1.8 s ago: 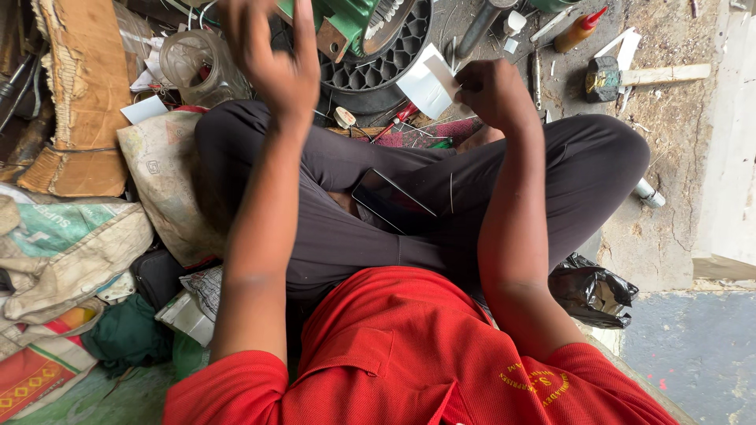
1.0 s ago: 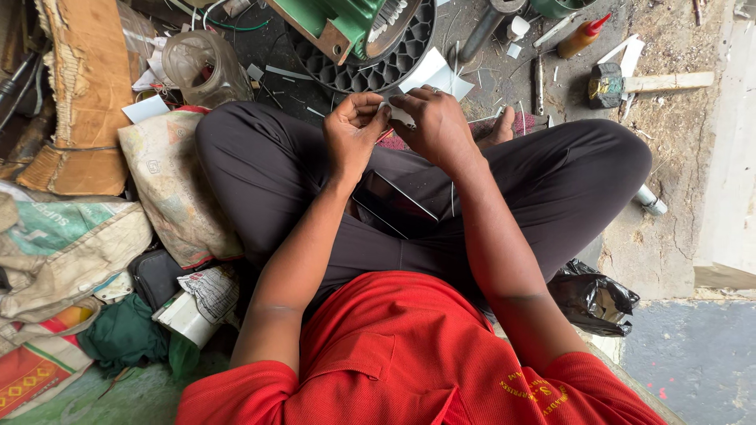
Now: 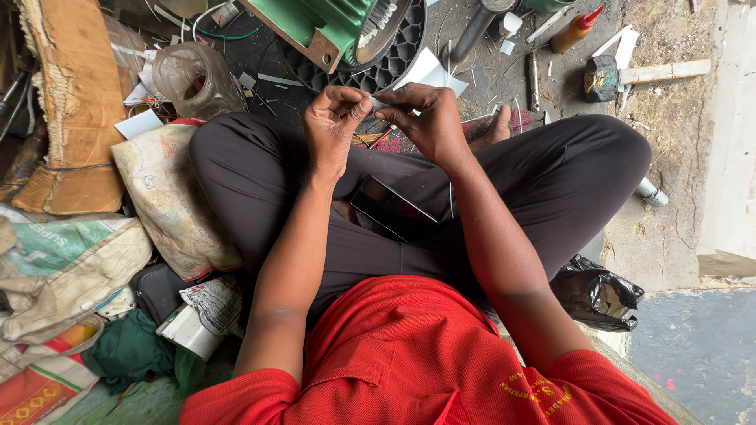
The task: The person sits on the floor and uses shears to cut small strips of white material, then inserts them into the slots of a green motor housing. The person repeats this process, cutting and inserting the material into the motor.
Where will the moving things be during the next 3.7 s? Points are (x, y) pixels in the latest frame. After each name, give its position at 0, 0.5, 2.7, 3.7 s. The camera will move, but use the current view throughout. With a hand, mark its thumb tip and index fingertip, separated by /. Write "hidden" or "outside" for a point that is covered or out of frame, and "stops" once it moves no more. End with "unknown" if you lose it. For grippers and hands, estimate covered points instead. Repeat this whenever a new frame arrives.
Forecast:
white insulation strip: (378, 104) (393, 52) (394, 32) (385, 19)
green finned motor housing: (327, 24) (327, 24) hidden outside
right hand: (377, 116)/(381, 97) (392, 64)/(396, 49) (392, 37)/(397, 31) (382, 27)/(387, 22)

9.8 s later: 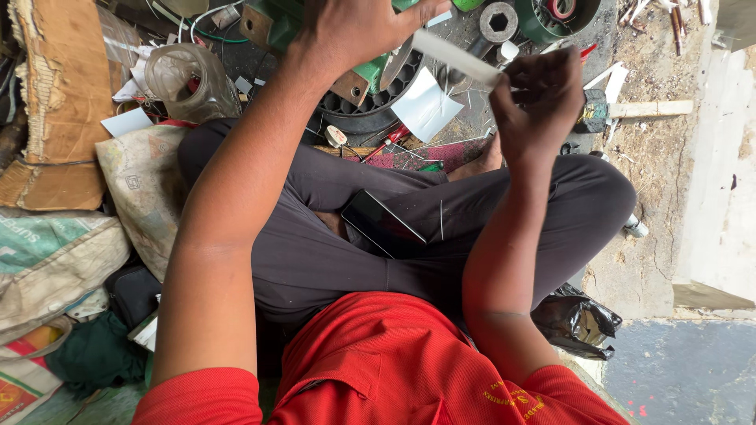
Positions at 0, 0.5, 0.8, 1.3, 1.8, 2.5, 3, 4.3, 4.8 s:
white insulation strip: (456, 58) (491, 36) (443, 59) (356, 81) (362, 168) (382, 192) (405, 170) (420, 194) (420, 193)
large metal shears: hidden hidden hidden hidden hidden hidden (684, 212) (449, 209) (450, 207)
green finned motor housing: hidden (331, 17) (338, 44) stops
right hand: (500, 74)/(532, 70) (525, 76)/(561, 84) (487, 88)/(525, 95) (566, 162)/(595, 163) (548, 242)/(556, 242) (548, 238)/(552, 229) (654, 256)/(681, 239) (418, 288)/(434, 227) (416, 285)/(430, 228)

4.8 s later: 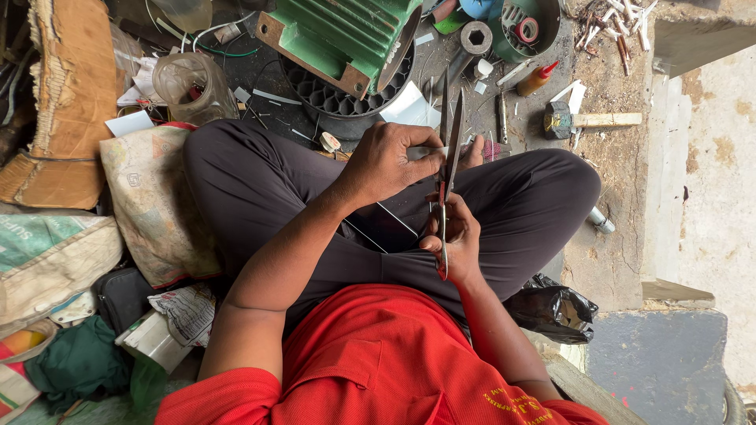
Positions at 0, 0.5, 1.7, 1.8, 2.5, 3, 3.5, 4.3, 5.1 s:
white insulation strip: (425, 152) (427, 133) (402, 192) (402, 192) (405, 195) (392, 167) (400, 186) (406, 182) (408, 177)
large metal shears: (445, 183) (516, 168) (461, 172) (461, 171) (463, 171) (634, 180) hidden hidden hidden
left hand: (441, 161)/(439, 153) (431, 138)/(433, 140) (437, 165)/(440, 161) (437, 164)/(438, 160) (438, 166)/(442, 163) (395, 141)/(404, 134) (406, 157)/(409, 148) (408, 153)/(409, 145) (407, 150)/(406, 143)
right hand: (423, 244)/(430, 196) (472, 220)/(494, 185) (451, 229)/(487, 167) (447, 229)/(485, 166) (452, 232)/(486, 169) (597, 203)/(625, 197) (533, 229)/(533, 218) (419, 159)/(421, 151) (414, 151)/(414, 145)

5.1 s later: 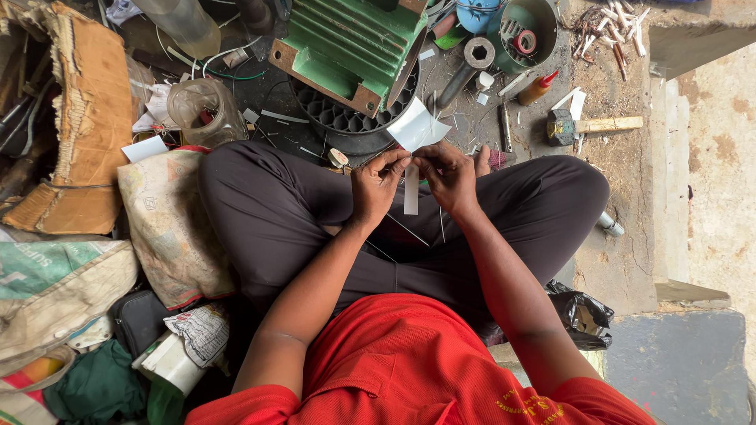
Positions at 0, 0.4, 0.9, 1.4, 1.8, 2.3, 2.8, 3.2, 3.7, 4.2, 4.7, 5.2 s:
white insulation strip: (411, 188) (414, 187) (417, 185) (420, 184) (421, 185) (425, 188) (427, 188) (422, 188) (425, 184) (420, 186) stops
left hand: (409, 161)/(408, 154) (408, 163)/(407, 155) (410, 162)/(409, 156) (409, 162)/(412, 155) (412, 162)/(412, 157) (414, 161)/(415, 158) (411, 162)/(413, 159) (414, 162)/(412, 155) (403, 161)/(403, 144) (410, 163)/(386, 160) (407, 163)/(379, 168) (408, 164)/(382, 167)

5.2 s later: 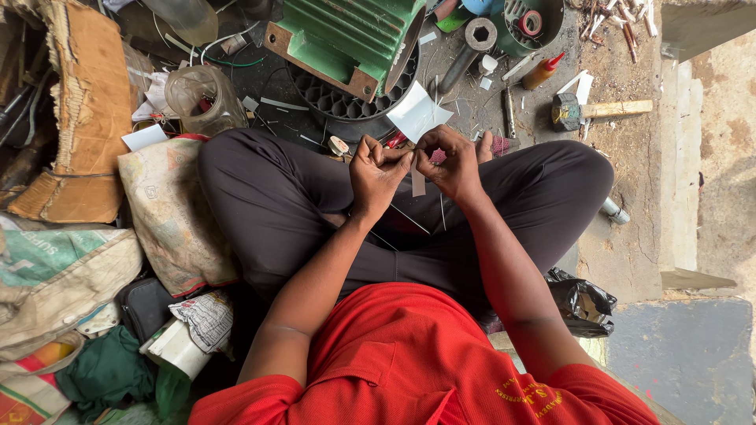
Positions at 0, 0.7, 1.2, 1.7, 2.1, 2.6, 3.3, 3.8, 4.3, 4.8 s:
white insulation strip: (418, 175) (416, 137) (414, 174) (413, 175) (418, 172) (420, 173) (420, 173) (419, 171) (426, 179) (417, 171)
left hand: (410, 153)/(383, 157) (390, 151)/(370, 148) (409, 150)/(408, 140) (409, 149)/(408, 142) (412, 148)/(410, 141) (413, 149)/(412, 144) (413, 147)/(411, 144) (415, 147)/(414, 145) (418, 148)/(417, 146) (416, 147)/(413, 138)
right hand: (419, 154)/(422, 150) (439, 133)/(435, 128) (420, 150)/(421, 145) (419, 151)/(420, 147) (421, 148)/(421, 140) stops

